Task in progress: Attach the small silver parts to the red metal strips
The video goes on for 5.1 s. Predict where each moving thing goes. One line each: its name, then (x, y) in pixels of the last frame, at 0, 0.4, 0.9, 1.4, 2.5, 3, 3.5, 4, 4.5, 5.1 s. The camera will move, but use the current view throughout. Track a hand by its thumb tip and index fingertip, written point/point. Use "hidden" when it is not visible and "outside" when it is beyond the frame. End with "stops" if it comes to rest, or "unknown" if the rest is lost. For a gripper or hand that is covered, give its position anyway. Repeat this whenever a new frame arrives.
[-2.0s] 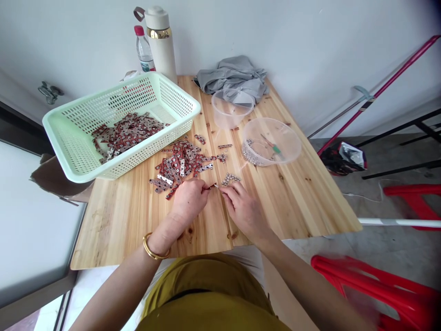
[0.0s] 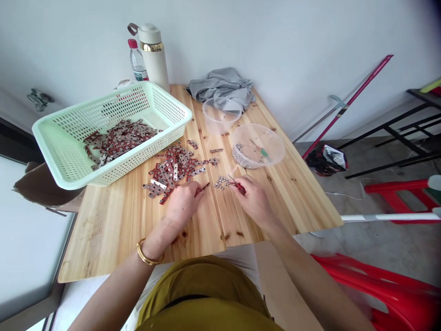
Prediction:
small red-handled tool: (238, 186) (223, 181) (209, 189) (205, 191) (211, 193) (210, 189) (204, 187) (207, 193) (206, 194) (200, 187)
left hand: (200, 192)/(201, 194) (195, 191)/(200, 193) (194, 189)/(198, 194) stops
right hand: (232, 185)/(229, 183) (221, 181)/(219, 183) (207, 188)/(206, 191) (205, 192)/(204, 196) (205, 195)/(202, 196) (205, 189)/(203, 192) (204, 188)/(199, 186) (205, 192)/(205, 195) (205, 197)/(205, 199) (201, 186)/(201, 189)

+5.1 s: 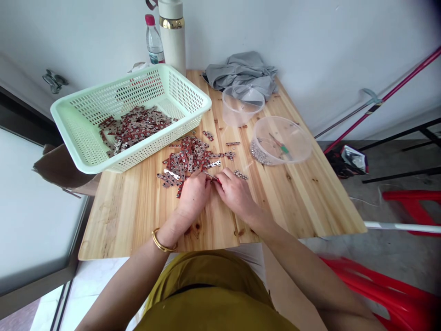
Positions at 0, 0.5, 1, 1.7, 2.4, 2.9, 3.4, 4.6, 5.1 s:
small red-handled tool: (215, 180) (227, 182) (217, 186) (220, 189) (250, 195) (259, 189) hidden (221, 182) (228, 183)
red metal strip: hidden hidden hidden hidden (195, 180) (210, 183) (218, 187) (214, 183) (216, 183)
left hand: (206, 180)/(210, 184) (205, 182)/(208, 184) (206, 183)/(209, 186) (205, 182)/(208, 185) (171, 145)/(174, 139) (204, 183)/(206, 184) (215, 188)/(219, 189) (214, 184)/(217, 183) (215, 184)/(219, 181)
right hand: (217, 180)/(215, 183) (224, 187)/(219, 180) (223, 192)/(216, 190) (224, 191)/(218, 190) (245, 192)/(239, 187) (254, 186)/(251, 186) unknown

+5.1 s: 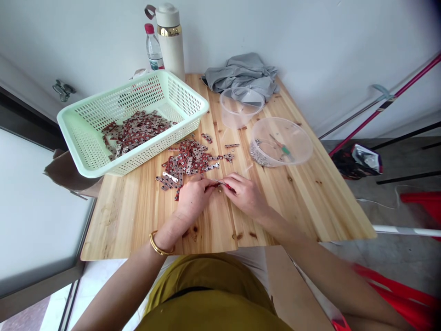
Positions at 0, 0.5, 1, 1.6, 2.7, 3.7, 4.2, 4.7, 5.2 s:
small red-handled tool: (226, 186) (233, 188) (230, 185) (223, 182) (248, 181) (217, 184) (233, 188) (224, 186) (223, 189)
left hand: (213, 186)/(217, 184) (211, 186)/(214, 185) (209, 186)/(212, 186) (210, 185)/(213, 186) (209, 185)/(212, 184) (209, 185)/(210, 187) stops
right hand: (224, 185)/(219, 186) (227, 189)/(230, 194) (224, 185)/(226, 190) (221, 182)/(220, 187) (243, 179)/(241, 184) (217, 184)/(216, 188) (235, 189)/(227, 182) (229, 193)/(221, 187) (228, 193)/(218, 187)

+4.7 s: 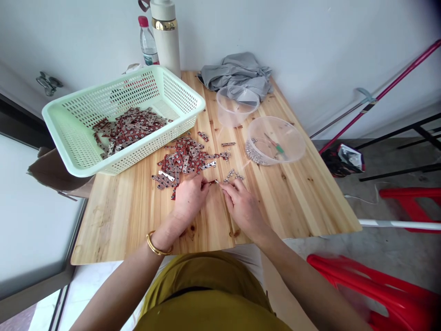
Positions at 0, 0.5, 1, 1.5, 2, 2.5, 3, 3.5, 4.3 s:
small red-handled tool: (221, 185) (220, 187) (215, 187) (238, 183) (237, 172) (218, 180) (215, 190) stops
right hand: (226, 191)/(218, 185) (225, 192)/(215, 186) (222, 193)/(212, 188) (233, 184)/(228, 179) (234, 174)/(233, 178) (216, 181)/(213, 183) (214, 191)/(212, 193) (217, 188)/(217, 192) (218, 189)/(218, 193)

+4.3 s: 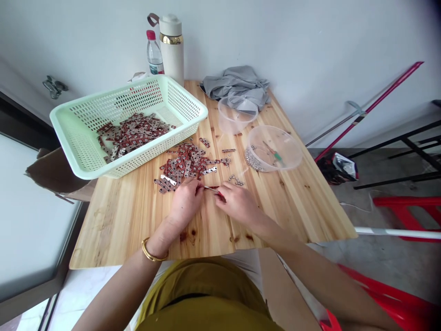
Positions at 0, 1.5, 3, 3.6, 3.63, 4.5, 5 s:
small red-handled tool: (216, 192) (206, 186) (209, 191) (249, 193) (248, 193) (242, 177) (229, 189)
red metal strip: (212, 188) (200, 188) (210, 185) hidden hidden hidden hidden
red metal strip: hidden hidden hidden hidden hidden (217, 199) (215, 191)
left hand: (200, 188)/(204, 189) (199, 186)/(204, 188) (198, 188)/(202, 188) (174, 155)/(174, 149) (183, 162)/(183, 160) (210, 197)/(213, 199) (211, 193)/(212, 192)
right hand: (219, 194)/(219, 198) (209, 185)/(209, 190) (214, 195)/(207, 193) (244, 192)/(237, 186) (243, 192)/(236, 186) (239, 177)/(240, 181) (225, 189)/(225, 193)

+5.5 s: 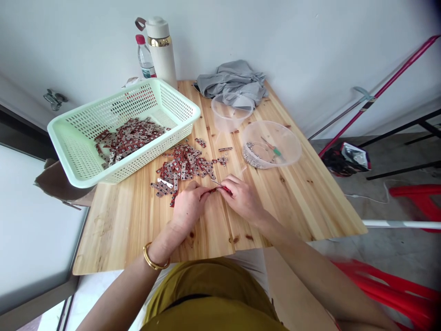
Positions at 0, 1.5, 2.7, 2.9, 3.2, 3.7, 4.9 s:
small red-handled tool: (223, 188) (218, 187) (223, 191) (222, 191) (216, 192) (214, 193) (209, 188)
left hand: (207, 192)/(211, 191) (205, 190)/(207, 191) (205, 190)/(207, 193) (206, 190)/(207, 193) (205, 190)/(206, 192) (205, 190)/(206, 192) (200, 190)/(202, 183)
right hand: (220, 187)/(219, 193) (215, 188)/(215, 192) (226, 195)/(219, 191) (226, 195)/(219, 191) (222, 197)/(213, 191) (220, 198)/(212, 193) (211, 189)/(208, 192)

